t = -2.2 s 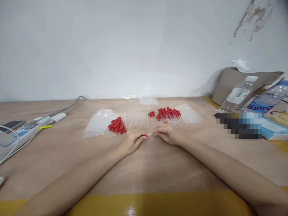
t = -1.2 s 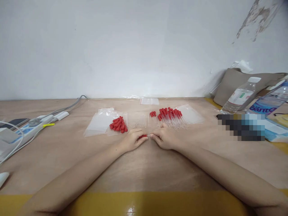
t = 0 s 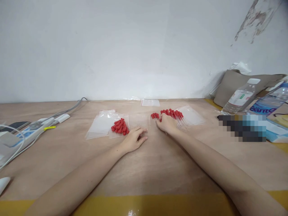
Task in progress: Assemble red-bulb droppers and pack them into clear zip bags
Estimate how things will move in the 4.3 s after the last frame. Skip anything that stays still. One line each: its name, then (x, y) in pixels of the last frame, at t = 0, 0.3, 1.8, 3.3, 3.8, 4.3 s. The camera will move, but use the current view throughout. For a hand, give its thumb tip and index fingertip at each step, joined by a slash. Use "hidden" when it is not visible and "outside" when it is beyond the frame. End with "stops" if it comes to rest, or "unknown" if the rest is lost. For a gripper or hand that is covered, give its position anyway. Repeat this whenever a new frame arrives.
red rubber bulb: hidden hidden (114, 114) (143, 131) (146, 136) (147, 139)
clear glass dropper tube: hidden (147, 124) (155, 127) (153, 130) (154, 135) (154, 138)
left hand: (147, 137)/(148, 133) (147, 138)/(148, 136) (118, 114)/(117, 116) (144, 132)/(146, 131) (147, 136)/(148, 138) (149, 141)/(151, 142)
right hand: (157, 119)/(160, 120) (151, 119)/(153, 118) (160, 129)/(161, 130) (159, 133)/(154, 132) (158, 135)/(156, 136) (158, 137)/(155, 138)

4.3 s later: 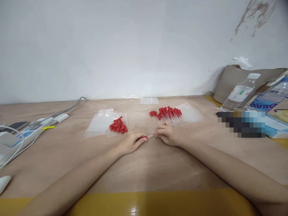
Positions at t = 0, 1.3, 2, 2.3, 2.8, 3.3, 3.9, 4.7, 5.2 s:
red rubber bulb: (145, 137) (142, 133) (142, 131) (142, 132) (143, 133) (143, 133) (141, 134) (159, 116) (158, 113)
clear glass dropper tube: (152, 136) (150, 133) (150, 132) (150, 132) (151, 133) (151, 134) (150, 134) (164, 120) (161, 120)
left hand: (147, 139)/(148, 140) (145, 135)/(145, 134) (144, 132)/(145, 134) (145, 133)/(147, 131) (145, 134)/(146, 134) (144, 134)/(147, 133) (146, 136)/(146, 134) (144, 140)/(143, 127) (144, 140)/(145, 133)
right hand: (156, 135)/(153, 136) (153, 133)/(155, 135) (156, 131)/(155, 133) (154, 132)/(153, 133) (154, 133)/(154, 133) (154, 133)/(155, 134) (153, 134)/(153, 136) (160, 117)/(164, 124) (155, 115)/(159, 116)

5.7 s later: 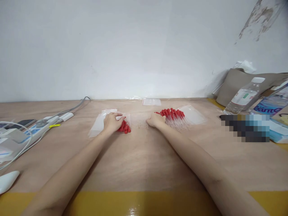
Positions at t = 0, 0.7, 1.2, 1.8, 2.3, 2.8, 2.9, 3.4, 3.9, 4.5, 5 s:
red rubber bulb: (123, 118) (122, 116) (146, 130) (146, 131) (148, 135) (146, 133) (145, 133) (146, 136) (146, 137) (145, 135) (144, 133)
clear glass dropper tube: (148, 122) (154, 119) (159, 124) (154, 131) (154, 135) (153, 133) (153, 133) (154, 136) (153, 136) (153, 135) (152, 134)
left hand: (125, 117)/(123, 116) (120, 117)/(120, 120) (145, 130)/(148, 128) (149, 132)/(149, 132) (150, 136)/(152, 137) (150, 135)/(151, 131) (150, 135)/(151, 129) (151, 138)/(152, 129) (151, 139)/(152, 129) (149, 137)/(150, 135) (149, 137)/(149, 134)
right hand: (149, 120)/(151, 120) (155, 120)/(156, 122) (162, 126)/(160, 127) (158, 132)/(157, 132) (158, 134)/(156, 134) (157, 133)/(154, 132) (157, 132)/(155, 132) (156, 135)/(157, 138) (153, 135)/(153, 139) (156, 135)/(155, 137) (155, 135)/(155, 137)

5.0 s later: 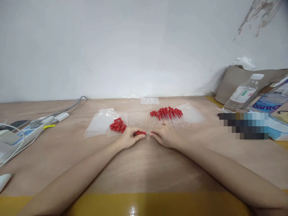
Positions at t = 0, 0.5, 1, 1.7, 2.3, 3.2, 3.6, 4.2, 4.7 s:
red rubber bulb: (141, 133) (158, 110) (157, 111) hidden hidden hidden hidden hidden hidden
clear glass dropper tube: (149, 133) (161, 118) (159, 118) hidden hidden hidden hidden hidden hidden
red rubber bulb: hidden hidden hidden (114, 120) (139, 123) (145, 131) (146, 136) (143, 137) (143, 135)
clear glass dropper tube: hidden hidden hidden (145, 121) (157, 123) (153, 131) (153, 135) (152, 137) (150, 135)
left hand: (146, 137)/(146, 133) (145, 138)/(144, 130) (145, 137)/(145, 131) (118, 120)/(115, 122) (137, 124)/(140, 119) (147, 133)/(149, 132) (148, 136)/(150, 137) (148, 138)/(150, 137) (147, 137)/(149, 134)
right hand: (152, 134)/(152, 136) (161, 114)/(161, 113) (152, 116)/(155, 116) (147, 119)/(148, 119) (163, 125)/(158, 122) (157, 132)/(155, 132) (157, 133)/(155, 134) (153, 136)/(156, 141) (152, 136)/(153, 141)

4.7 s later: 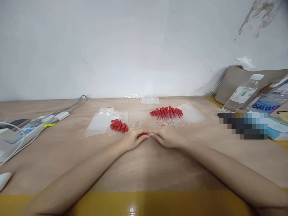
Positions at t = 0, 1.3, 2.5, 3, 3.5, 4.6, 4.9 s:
red rubber bulb: hidden (118, 118) (143, 130) (143, 130) (144, 128) (143, 136) (143, 136)
clear glass dropper tube: hidden (145, 120) (158, 123) (153, 130) (152, 130) (153, 135) (152, 136)
left hand: (148, 136)/(150, 134) (124, 116)/(123, 118) (145, 128)/(142, 127) (146, 132)/(139, 132) (146, 130)/(144, 127) (149, 137)/(149, 138) (149, 138)/(150, 138)
right hand: (153, 135)/(154, 140) (147, 117)/(149, 118) (158, 126)/(155, 123) (156, 133)/(154, 132) (155, 133)/(154, 132) (156, 134)/(153, 135) (154, 135)/(154, 137)

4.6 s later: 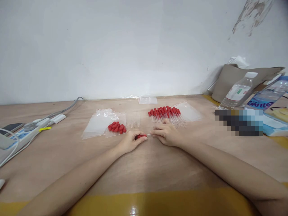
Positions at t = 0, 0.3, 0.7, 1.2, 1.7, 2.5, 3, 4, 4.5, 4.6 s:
red rubber bulb: (141, 136) (141, 137) (141, 137) (151, 120) (152, 110) hidden hidden hidden hidden hidden
clear glass dropper tube: (151, 135) (150, 136) (150, 136) (158, 125) (155, 118) hidden hidden hidden hidden hidden
red rubber bulb: hidden hidden hidden hidden hidden hidden hidden (116, 123) (136, 124) (140, 129)
clear glass dropper tube: hidden hidden hidden hidden hidden (138, 120) (148, 118) (160, 124) (158, 124) (156, 125)
left hand: (147, 137)/(147, 139) (147, 138)/(148, 139) (147, 138)/(148, 139) (143, 135)/(143, 127) (145, 137)/(139, 140) (145, 137)/(137, 141) (129, 126)/(129, 124) (116, 125)/(119, 123) (135, 124)/(136, 123) (141, 128)/(140, 128)
right hand: (155, 134)/(151, 135) (152, 135)/(152, 137) (150, 135)/(152, 140) (158, 126)/(160, 130) (153, 114)/(156, 116) (137, 120)/(141, 121) (146, 114)/(148, 119) (160, 127)/(163, 129) (160, 126)/(158, 124) (159, 127)/(157, 125)

